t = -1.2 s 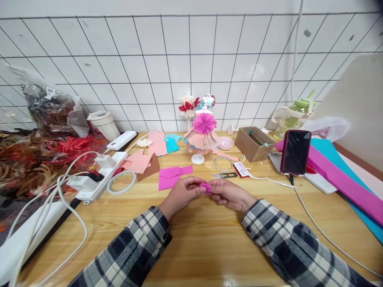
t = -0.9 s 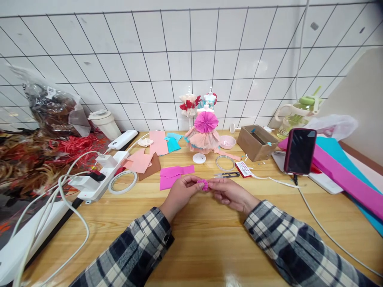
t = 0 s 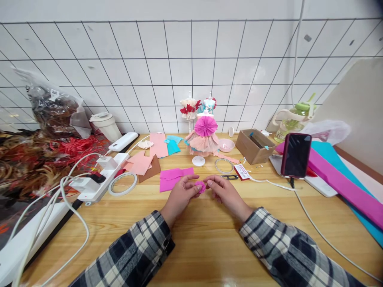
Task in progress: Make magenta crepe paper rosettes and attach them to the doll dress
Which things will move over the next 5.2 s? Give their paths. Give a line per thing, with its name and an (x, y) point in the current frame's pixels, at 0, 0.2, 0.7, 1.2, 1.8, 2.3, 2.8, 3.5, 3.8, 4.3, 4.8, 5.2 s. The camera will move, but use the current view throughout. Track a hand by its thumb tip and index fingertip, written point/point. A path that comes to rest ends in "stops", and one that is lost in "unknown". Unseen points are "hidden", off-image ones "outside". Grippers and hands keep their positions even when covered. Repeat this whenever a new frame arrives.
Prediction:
left hand: (204, 186)/(198, 178) (206, 189)/(200, 178) (206, 189)/(200, 176) (206, 190)/(200, 173) (206, 189)/(199, 174) (204, 186)/(201, 185) (205, 188)/(203, 183) (205, 191)/(201, 179) (207, 188)/(202, 188) (208, 190)/(203, 189) (204, 184)/(202, 185) (207, 188)/(200, 177)

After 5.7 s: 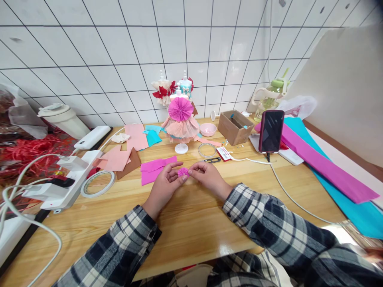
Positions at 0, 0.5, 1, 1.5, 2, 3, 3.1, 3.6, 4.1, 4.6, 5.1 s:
small piece of white tape: hidden hidden hidden hidden hidden (228, 149) (226, 147) (190, 173) (189, 175) (193, 158) (190, 171)
left hand: (188, 177)/(182, 165) (189, 178)/(183, 164) (188, 177)/(181, 163) (188, 177)/(181, 164) (186, 177)/(180, 165) (185, 176)/(182, 166) (185, 176)/(182, 167) (183, 172)/(185, 171) (188, 178)/(188, 179) (187, 178)/(187, 179) (186, 176)/(189, 174)
right hand: (188, 172)/(189, 174) (187, 174)/(189, 176) (187, 175)/(188, 177) (187, 174)/(187, 173) (193, 168)/(193, 168) (229, 152)/(230, 153) (228, 152)/(230, 153) (193, 171)/(193, 173) (190, 174)/(190, 178) (193, 172)/(193, 162) (195, 172)/(188, 169)

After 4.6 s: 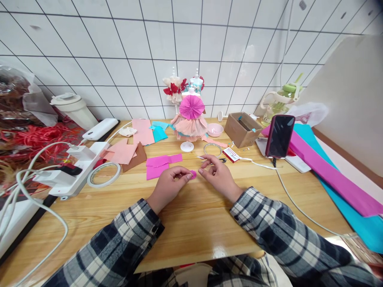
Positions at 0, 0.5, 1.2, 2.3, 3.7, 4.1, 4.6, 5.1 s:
small piece of white tape: (199, 157) (196, 169) (193, 178) (200, 167) (190, 161) (194, 160) (186, 164) (182, 165)
left hand: (193, 176)/(193, 177) (192, 174)/(194, 172) (192, 177)/(189, 180) (185, 169)/(200, 168) (184, 170)/(190, 160) (191, 173)/(194, 162) (186, 167)/(185, 165) (183, 166)/(183, 165)
right hand: (199, 171)/(199, 160) (201, 170)/(194, 167) (195, 178)/(191, 180) (202, 172)/(199, 169) (193, 165)/(189, 161) (196, 161)/(194, 161) (187, 164)/(186, 165) (188, 169)/(183, 168)

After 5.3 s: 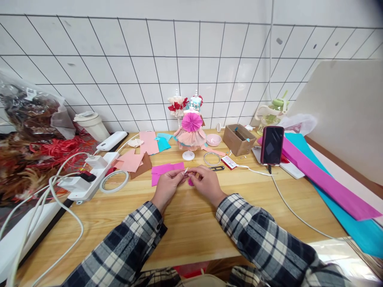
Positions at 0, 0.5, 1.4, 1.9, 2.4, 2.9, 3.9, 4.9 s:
left hand: (186, 173)/(187, 172) (187, 175)/(187, 176) (190, 176)/(188, 174) (187, 175)/(187, 174) (189, 177)/(188, 177) (189, 176)/(187, 176) (190, 181)/(189, 180) (189, 179)/(189, 179)
right hand: (190, 175)/(187, 172) (189, 176)/(187, 175) (191, 176)/(189, 176) (189, 177)/(187, 175) (190, 177)/(189, 178) (190, 176)/(192, 177) (238, 145)/(235, 142) (241, 142)/(238, 142)

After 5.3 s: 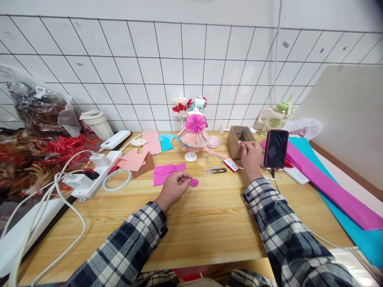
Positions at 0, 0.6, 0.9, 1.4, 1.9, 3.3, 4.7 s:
small open cardboard box: (239, 142) (225, 143) (225, 144) (225, 144) (225, 144) (225, 144) (230, 138)
left hand: (192, 180)/(192, 180) (192, 179)/(192, 179) (191, 180)/(192, 179) (192, 180)/(191, 179) (188, 178)/(188, 178) (178, 173)/(180, 173) (158, 182)/(154, 175)
right hand: (244, 145)/(241, 144) (226, 143)/(225, 143) (242, 143)/(241, 139) (247, 163)/(247, 163) (245, 142)/(243, 141) (221, 213)/(216, 196) (239, 141)/(234, 138)

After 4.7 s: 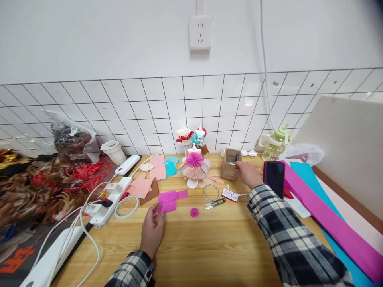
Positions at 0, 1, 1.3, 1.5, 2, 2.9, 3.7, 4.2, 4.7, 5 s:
left hand: (163, 212)/(160, 204) (164, 212)/(162, 204) (164, 212)/(162, 205) (164, 213)/(162, 205) (165, 214)/(163, 206) (165, 214)/(164, 206) (165, 215)/(164, 206) (165, 214)/(164, 206) (164, 214)/(164, 206) (167, 214)/(167, 209)
right hand: (238, 170)/(234, 166) (230, 185)/(226, 184) (229, 186)/(229, 188) (229, 185)/(228, 187) (230, 177)/(227, 177) (229, 186)/(229, 188) (230, 184)/(230, 186) (234, 163)/(234, 163) (220, 191)/(216, 189) (207, 215)/(201, 208)

